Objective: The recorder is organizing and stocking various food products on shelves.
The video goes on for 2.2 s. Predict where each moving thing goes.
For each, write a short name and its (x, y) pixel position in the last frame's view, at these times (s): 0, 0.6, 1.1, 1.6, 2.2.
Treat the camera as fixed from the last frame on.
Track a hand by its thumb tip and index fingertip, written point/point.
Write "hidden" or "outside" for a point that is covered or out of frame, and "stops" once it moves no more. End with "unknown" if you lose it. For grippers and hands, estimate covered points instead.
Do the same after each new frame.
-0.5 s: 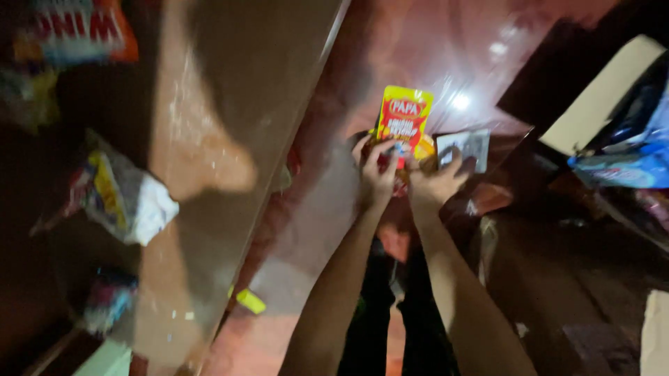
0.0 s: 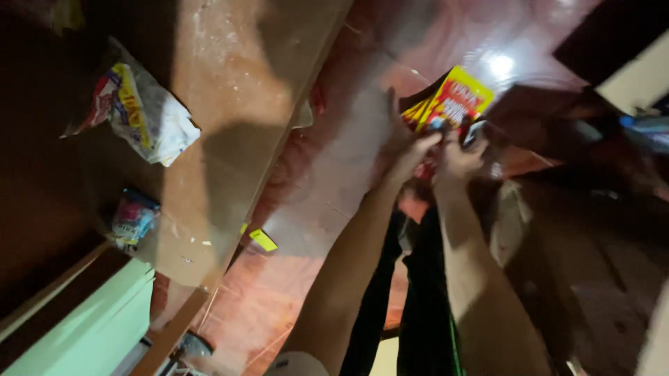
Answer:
bunch of red and yellow sachets: (447, 112) (412, 252) outside outside outside
blue and silver sachet: (474, 133) (468, 228) outside outside outside
left hand: (427, 139)/(417, 123) (381, 269)/(376, 203) outside outside unknown
right hand: (453, 128)/(470, 127) (402, 288)/(422, 263) outside/(454, 360) outside outside

